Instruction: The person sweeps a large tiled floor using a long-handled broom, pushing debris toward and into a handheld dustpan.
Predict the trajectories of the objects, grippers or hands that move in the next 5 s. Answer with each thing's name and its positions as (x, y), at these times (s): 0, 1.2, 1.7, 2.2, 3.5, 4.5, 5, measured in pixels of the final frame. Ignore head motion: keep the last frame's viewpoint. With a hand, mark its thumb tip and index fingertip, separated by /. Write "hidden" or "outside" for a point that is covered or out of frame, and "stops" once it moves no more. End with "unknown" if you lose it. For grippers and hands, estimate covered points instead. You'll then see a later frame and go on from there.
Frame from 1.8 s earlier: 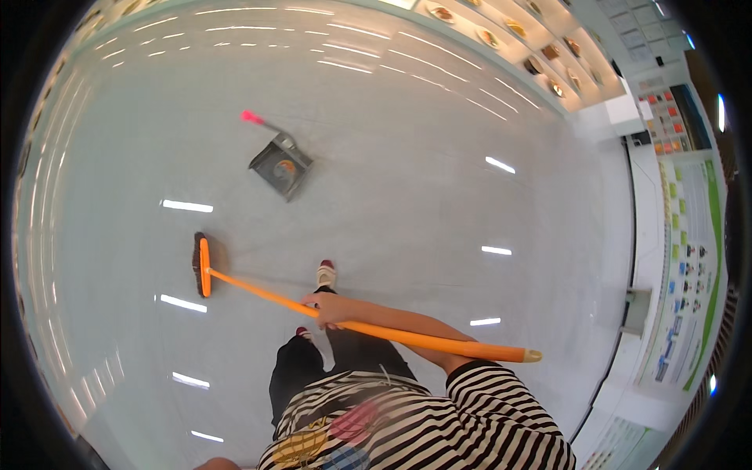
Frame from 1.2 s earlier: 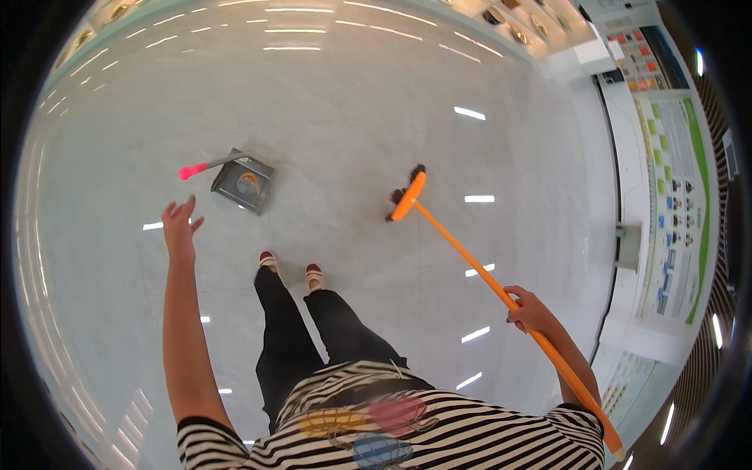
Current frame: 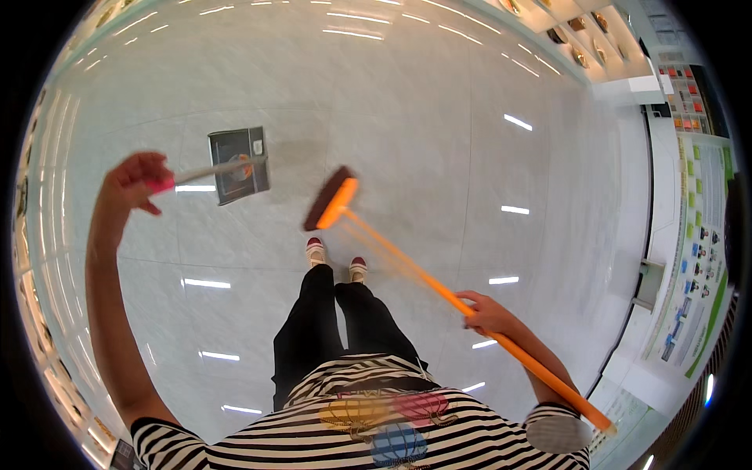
orange long-handled broom: (449, 295) (343, 160) (521, 166) (243, 135) (288, 35) outside (449, 5)
gray dustpan with pink grip: (239, 166) (247, 293) (249, 297) (257, 290) hidden hidden hidden
left hand: (147, 185)/(163, 158) (247, 395)/(254, 388) (266, 380)/(270, 372) (256, 375)/(257, 366) (180, 107)/(184, 116) unknown
right hand: (467, 324)/(457, 298) (360, 175)/(341, 158) (550, 197)/(535, 173) (249, 141)/(233, 134) (299, 39)/(284, 37) (430, 2)/(420, 1) (457, 8)/(443, 6)

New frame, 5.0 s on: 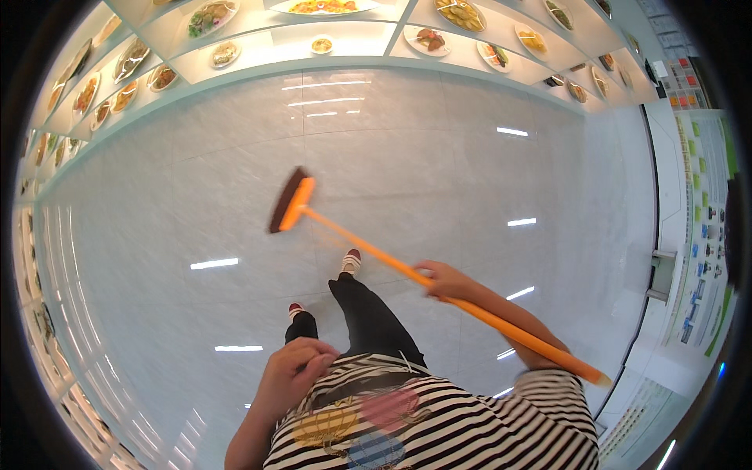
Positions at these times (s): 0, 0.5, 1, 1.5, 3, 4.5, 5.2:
orange long-handled broom: (417, 277) (539, 292) (306, 179) (380, 92) (535, 78) (489, 24) (508, 33)
left hand: (329, 363)/(329, 364) (468, 304)/(485, 286) (288, 194)/(299, 179) (387, 142)/(395, 137) (541, 109)/(542, 103) (476, 61)/(480, 58) (500, 71)/(504, 70)
right hand: (424, 295)/(411, 272) (544, 316)/(542, 293) (396, 189)/(383, 173) (561, 77)/(568, 77) (688, 158)/(689, 158) (624, 44)/(622, 40) (649, 68)/(649, 72)

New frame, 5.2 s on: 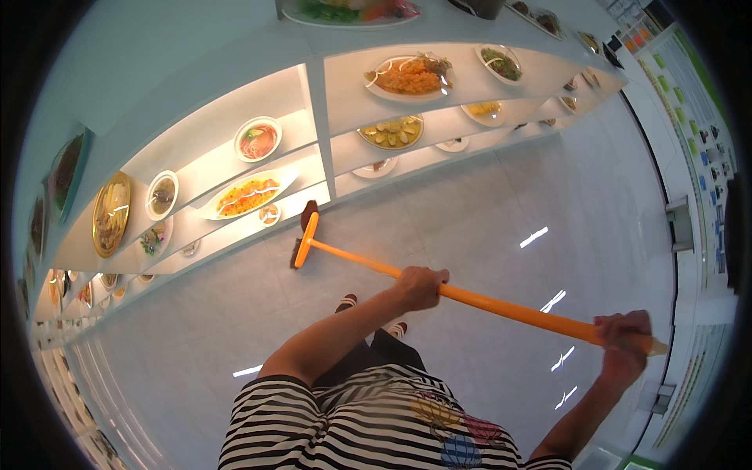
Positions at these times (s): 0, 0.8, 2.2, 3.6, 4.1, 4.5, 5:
orange long-handled broom: (429, 284) (367, 294) (442, 317) (439, 324) (586, 377) (569, 335) (542, 231)
left hand: (436, 290)/(442, 283) (366, 293)/(373, 289) (434, 324)/(435, 318) (397, 321)/(406, 317) (554, 387)/(559, 387) (531, 342)/(537, 339) (496, 246)/(502, 243)
right hand: (620, 339)/(625, 322) (493, 339)/(497, 326) (603, 367)/(608, 346) (524, 371)/(526, 359) (634, 444)/(632, 443) (628, 409)/(631, 404) (613, 243)/(613, 234)

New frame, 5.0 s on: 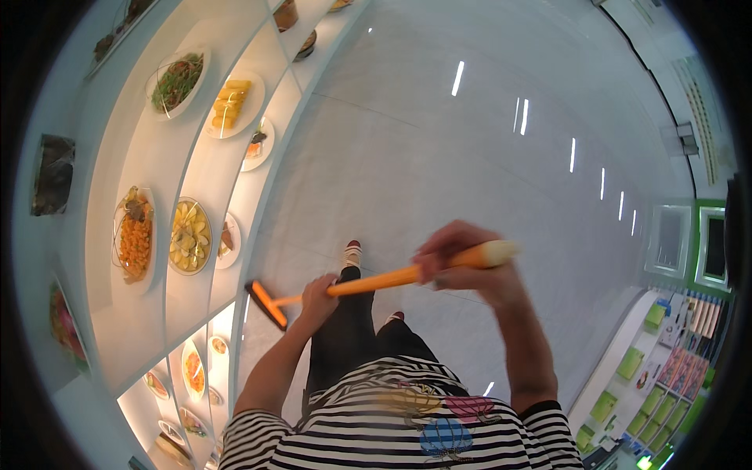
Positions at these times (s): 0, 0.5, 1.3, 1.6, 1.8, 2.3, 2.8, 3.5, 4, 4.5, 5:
orange long-handled broom: (335, 290) (492, 167) (499, 195) (599, 172) (589, 168) (432, 64) (480, 2) (478, 43) (601, 112) (598, 250) (451, 262)
left hand: (335, 288)/(339, 278) (495, 192)/(506, 182) (470, 223)/(474, 215) (581, 200)/(586, 193) (581, 192)/(584, 184) (407, 111)/(410, 106) (480, 37)/(487, 33) (448, 82)/(457, 83) (578, 155)/(583, 154) (607, 273)/(605, 269) (572, 188)/(576, 196)
right hand: (442, 280)/(435, 253) (683, 280)/(686, 272) (638, 213)/(632, 202) (704, 272)/(707, 259) (717, 269)/(717, 256) (517, 16)/(510, 10) outside (584, 68)/(588, 65) (687, 142)/(691, 154) (526, 267)/(519, 248) (388, 296)/(387, 292)

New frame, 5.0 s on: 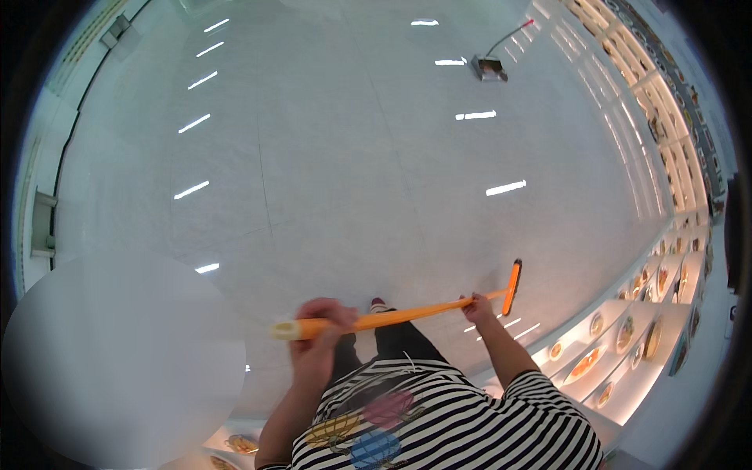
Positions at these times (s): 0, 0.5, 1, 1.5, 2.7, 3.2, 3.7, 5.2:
orange long-handled broom: (441, 308) (316, 280) (187, 238) (381, 215) (396, 129) (279, 66) (235, 42) outside
left hand: (341, 324)/(338, 304) (153, 338)/(166, 327) unknown
right hand: (471, 292)/(467, 295) (317, 279)/(317, 283) (204, 250)/(203, 257) (418, 221)/(418, 223) (418, 153)/(417, 159) (273, 96)/(273, 103) (232, 70)/(231, 74) (283, 18)/(282, 22)

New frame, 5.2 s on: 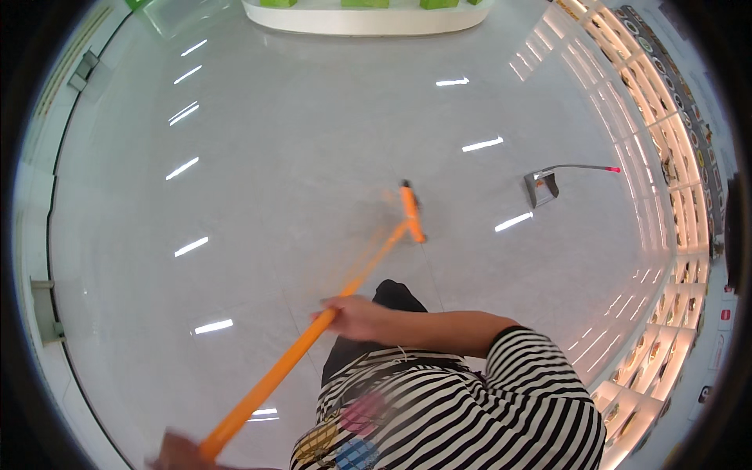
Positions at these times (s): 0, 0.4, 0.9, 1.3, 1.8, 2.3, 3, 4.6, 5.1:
orange long-handled broom: (329, 315) (451, 236) (245, 227) (197, 300) (421, 192) (329, 83) (236, 65) (261, 2) outside
left hand: outside/(180, 467) (388, 247)/(388, 231) (107, 334)/(123, 334) outside (336, 193)/(341, 180) (232, 66)/(232, 63) (87, 95)/(98, 93) outside outside
right hand: (323, 301)/(323, 305) (455, 233)/(454, 235) (244, 247)/(247, 249) (220, 301)/(222, 305) (440, 199)/(439, 201) (335, 118)/(335, 121) (241, 95)/(242, 99) (265, 29)/(265, 32) (314, 25)/(315, 26)

